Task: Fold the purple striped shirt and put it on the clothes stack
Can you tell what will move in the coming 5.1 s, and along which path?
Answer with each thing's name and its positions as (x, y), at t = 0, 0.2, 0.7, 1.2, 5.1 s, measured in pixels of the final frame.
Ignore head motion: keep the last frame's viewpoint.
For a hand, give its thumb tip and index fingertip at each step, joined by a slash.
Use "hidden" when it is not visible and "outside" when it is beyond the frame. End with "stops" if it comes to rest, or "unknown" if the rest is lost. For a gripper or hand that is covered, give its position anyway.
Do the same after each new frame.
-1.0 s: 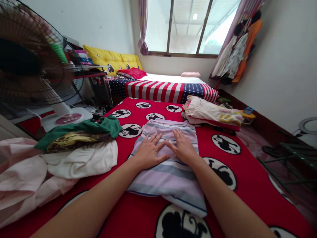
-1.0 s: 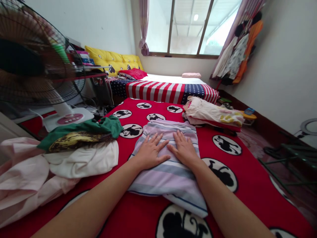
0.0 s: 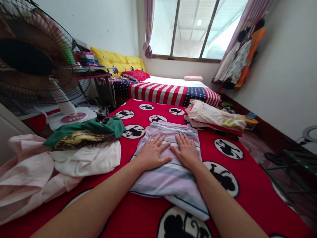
purple striped shirt: (170, 167) (170, 167) (170, 167) (168, 157) (213, 119)
right hand: (171, 146)/(176, 135) (172, 145)/(176, 135) (175, 144)/(176, 138) (196, 199)/(186, 192) (244, 114)/(242, 113)

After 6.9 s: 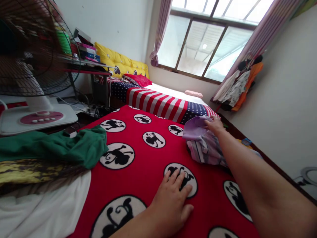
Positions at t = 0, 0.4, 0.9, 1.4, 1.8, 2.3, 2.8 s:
purple striped shirt: hidden (222, 148) (225, 147) (222, 147) (223, 146) (212, 135) (215, 140)

